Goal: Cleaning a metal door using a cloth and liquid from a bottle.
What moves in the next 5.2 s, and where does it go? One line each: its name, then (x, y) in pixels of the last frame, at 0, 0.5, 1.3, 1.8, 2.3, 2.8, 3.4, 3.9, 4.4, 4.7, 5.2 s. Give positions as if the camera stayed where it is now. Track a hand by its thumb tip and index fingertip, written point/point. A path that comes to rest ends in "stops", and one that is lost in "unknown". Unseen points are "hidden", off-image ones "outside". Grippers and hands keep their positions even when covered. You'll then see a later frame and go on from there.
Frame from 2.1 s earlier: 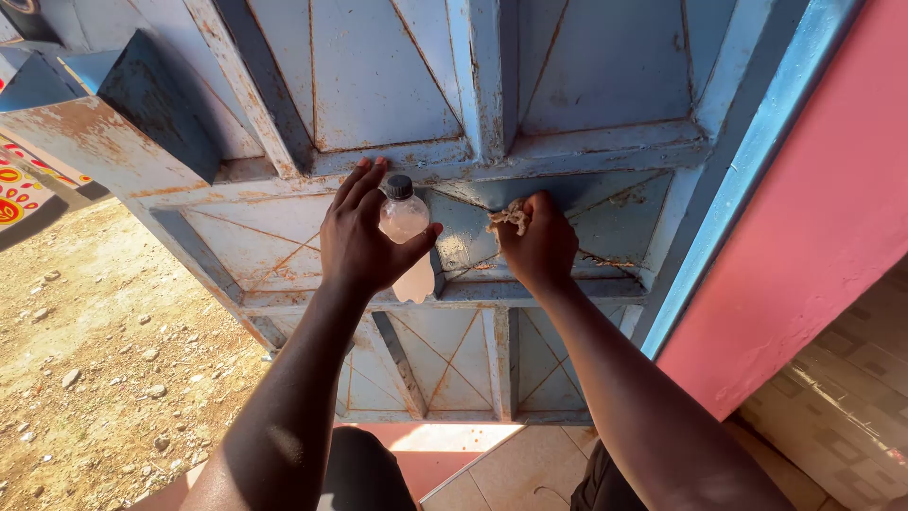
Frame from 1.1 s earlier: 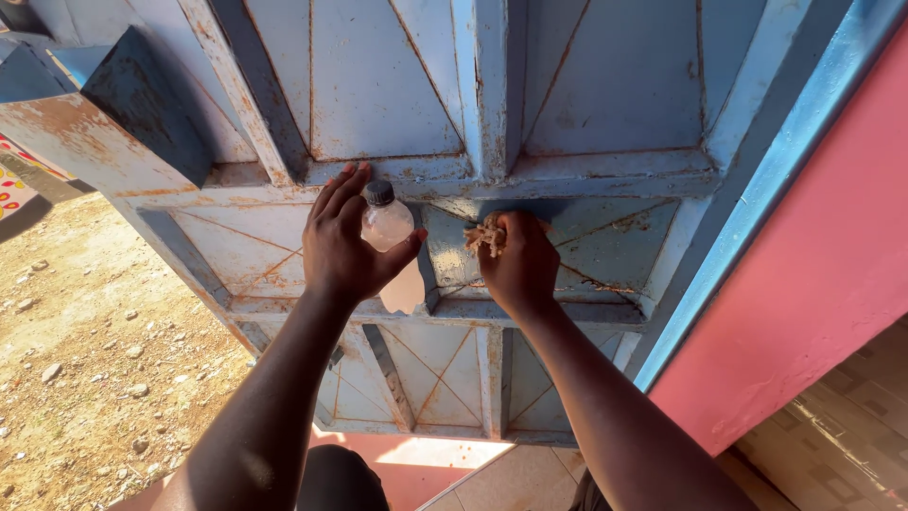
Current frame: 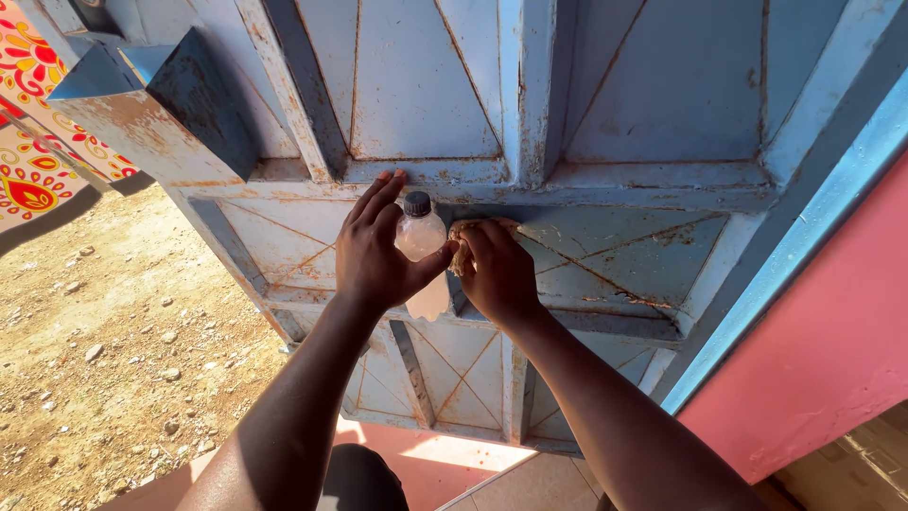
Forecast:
clear plastic bottle with black cap: (423, 251) (422, 246) (446, 244) (447, 243) (444, 249) (446, 277) (419, 317) (426, 329) (436, 322) (470, 282) (487, 281)
frayed beige cloth: (465, 241) (554, 263) (575, 243) (574, 290) (518, 289) (565, 315) (508, 317) (496, 322) (578, 325) (613, 308) (612, 311)
left hand: (448, 242)/(403, 224) (448, 244)/(408, 211) (472, 238)/(434, 214) (473, 239)/(435, 217) (471, 244)/(428, 228) (470, 273)/(428, 257) (444, 316)/(410, 297) (450, 331)/(417, 304) (460, 321)/(427, 298) (502, 287)/(462, 260) (513, 290)/(486, 251)
right hand: (461, 253)/(460, 231) (542, 286)/(543, 267) (564, 266)/(575, 236) (566, 303)/(583, 282) (524, 298)/(525, 281) (558, 327)/(573, 304) (511, 323)/(515, 305) (495, 326)/(505, 305) (569, 328)/(595, 311) (617, 310)/(635, 294) (611, 315)/(632, 300)

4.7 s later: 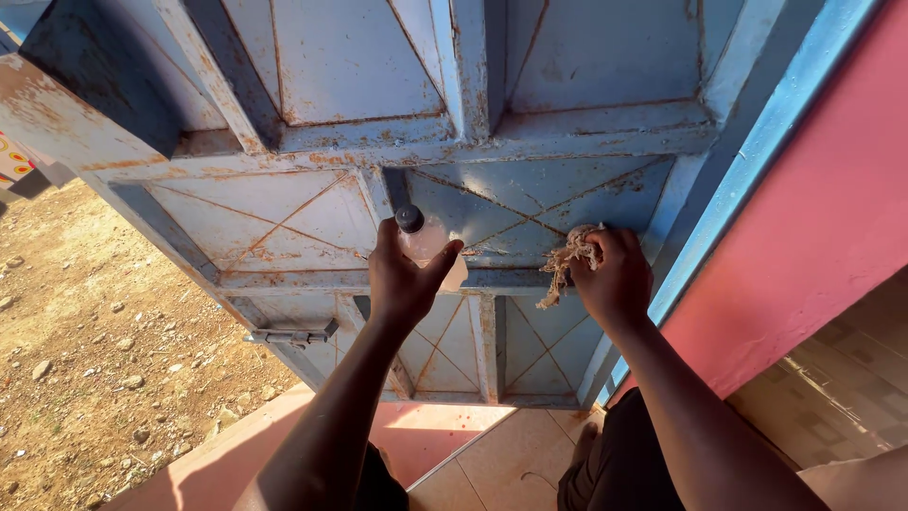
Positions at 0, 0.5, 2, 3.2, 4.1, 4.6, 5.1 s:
frayed beige cloth: (570, 257) (571, 260) (579, 250) (549, 249) (571, 199) (573, 245) (599, 228)
left hand: (458, 246)/(416, 225) (471, 249)/(439, 213) (456, 230)/(451, 231) (452, 225)/(444, 236) (446, 216)/(438, 227) (447, 226)/(441, 234) (443, 224)/(438, 234)
right hand: (574, 258)/(590, 240) (570, 264)/(588, 247) (578, 246)/(596, 233) (550, 249)/(562, 230) (582, 204)/(592, 182) (571, 251)/(583, 229) (594, 240)/(615, 217)

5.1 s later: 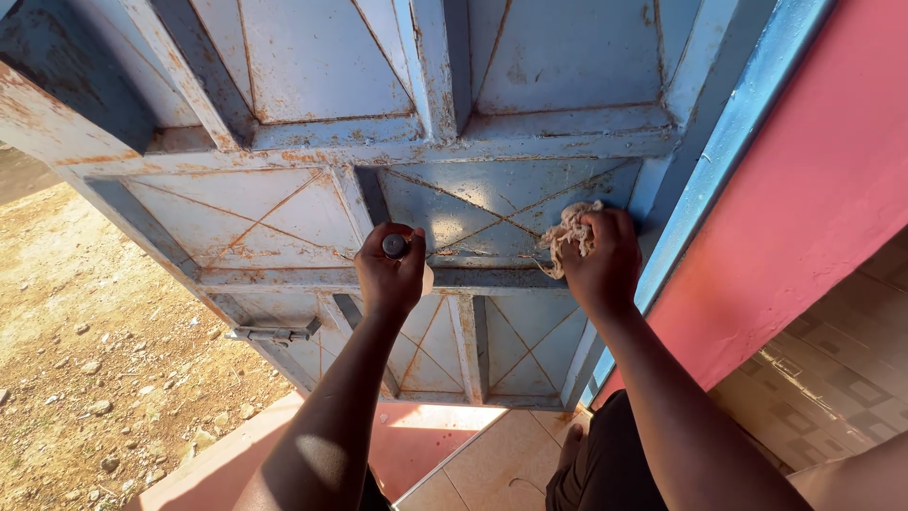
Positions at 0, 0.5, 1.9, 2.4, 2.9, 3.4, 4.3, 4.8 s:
clear plastic bottle with black cap: (403, 257) (400, 259) (398, 261) (397, 265) (397, 265) (400, 268) (485, 332) (497, 299)
frayed beige cloth: (570, 233) (587, 193) (575, 213) (549, 253) (542, 190) (529, 262) (496, 276) (480, 254)
left hand: (419, 231)/(414, 241) (417, 232)/(413, 241) (416, 236)/(411, 244) (412, 239)/(408, 244) (411, 239)/(407, 245) (413, 242)/(410, 248) (492, 271)/(489, 262) (501, 249)/(485, 241)
right hand: (566, 244)/(585, 222) (596, 193)/(612, 171) (575, 220)/(588, 201) (551, 254)/(560, 238) (546, 193)/(559, 169) (535, 263)/(542, 247) (508, 308)/(516, 260) (482, 328)/(496, 272)

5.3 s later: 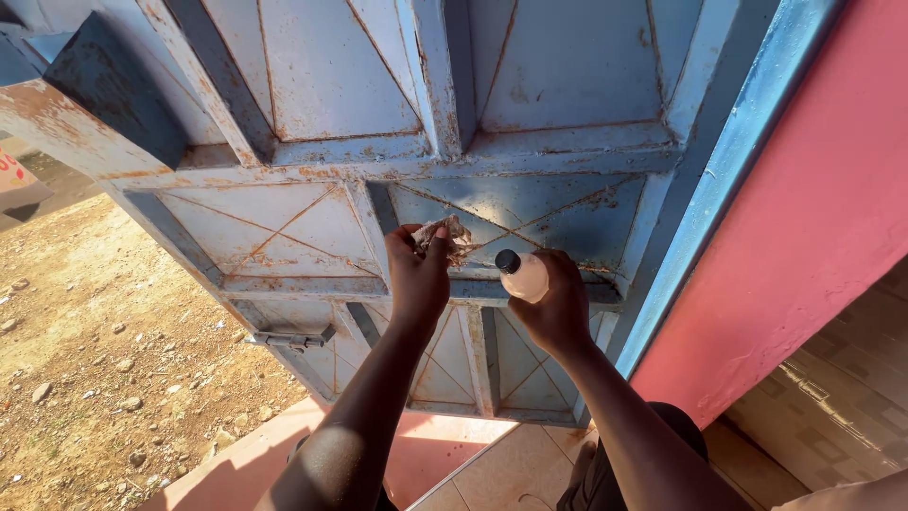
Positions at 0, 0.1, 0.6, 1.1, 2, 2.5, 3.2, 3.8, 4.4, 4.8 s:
clear plastic bottle with black cap: (525, 275) (528, 269) (558, 187) (567, 180) (577, 174) (602, 160) (605, 166) (599, 181) stops
frayed beige cloth: (444, 238) (442, 232) (421, 205) (388, 88) (468, 90) (474, 89) (489, 104) (545, 56) (520, 82) (529, 97)
left hand: (441, 229)/(426, 230) (442, 229)/(421, 220) (428, 208)/(413, 182) (394, 92)/(365, 42) (524, 114)/(533, 93) (510, 116)/(525, 86) (540, 135)/(527, 106) (539, 62)/(527, 26) (535, 97)/(550, 66) (560, 153)/(562, 79)
right hand: (513, 296)/(531, 256) (511, 291)/(534, 250) (544, 204)/(571, 171) (553, 203)/(582, 160) (565, 206)/(601, 140) (589, 186)/(647, 100) (590, 189)/(640, 119) (586, 200)/(634, 135) (587, 199)/(629, 147) (589, 199)/(630, 152)

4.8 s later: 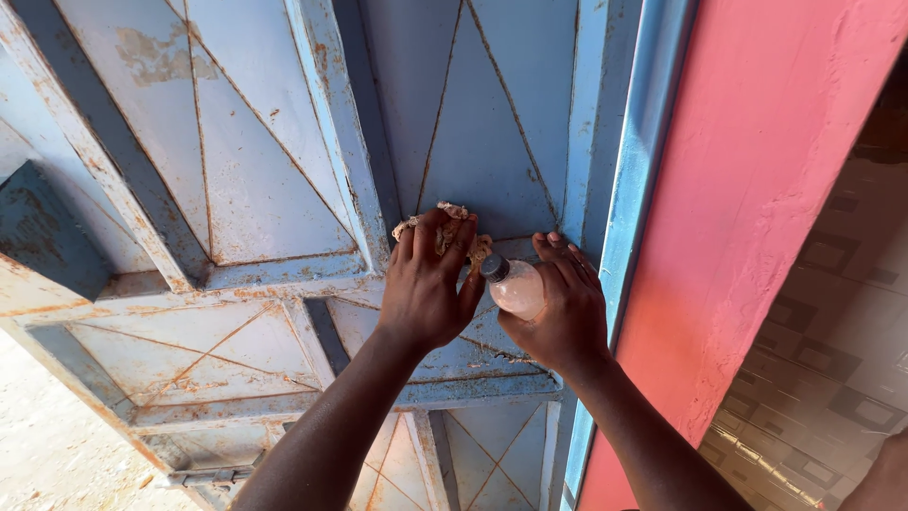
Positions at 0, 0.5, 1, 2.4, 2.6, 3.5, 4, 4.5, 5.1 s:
frayed beige cloth: (447, 231) (444, 234) (448, 240) (437, 154) (450, 162) (484, 200) (484, 155) (523, 202) (535, 196)
left hand: (477, 271)/(469, 218) (468, 257)/(463, 226) (458, 262)/(464, 237) (417, 175)/(445, 144) (433, 183)/(461, 165) (460, 211)/(492, 205) (460, 166)/(489, 150) (504, 217)/(530, 211) (508, 209)/(542, 201)

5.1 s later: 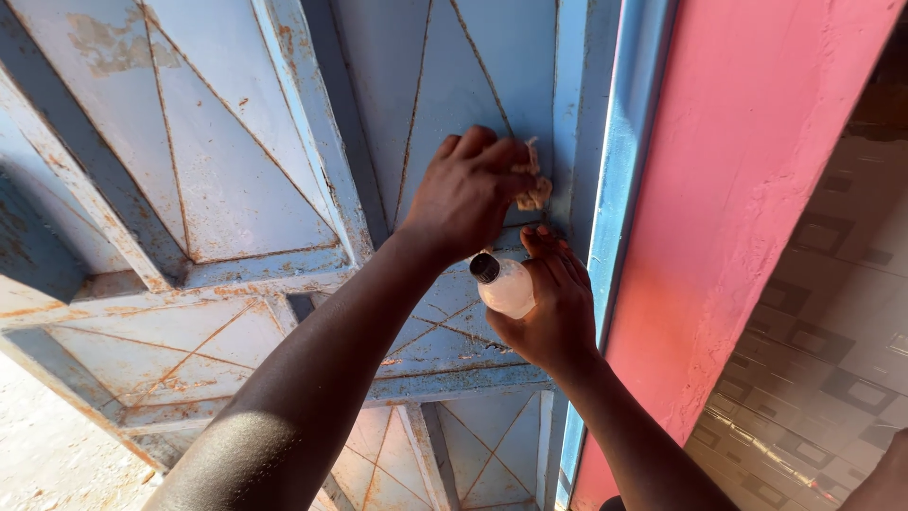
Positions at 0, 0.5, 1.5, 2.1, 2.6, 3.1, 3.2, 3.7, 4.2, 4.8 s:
frayed beige cloth: (529, 180) (465, 160) (438, 232) (425, 240) (460, 251) (423, 260) (439, 261) (440, 267) (457, 265) (335, 249)
left hand: (501, 194)/(536, 186) (447, 172)/(468, 153) (424, 252)/(439, 235) (415, 258)/(428, 240) (448, 268)/(479, 247) (408, 273)/(425, 254) (420, 275)/(438, 255) (418, 293)/(439, 264) (441, 289)/(461, 269) (318, 262)/(331, 243)

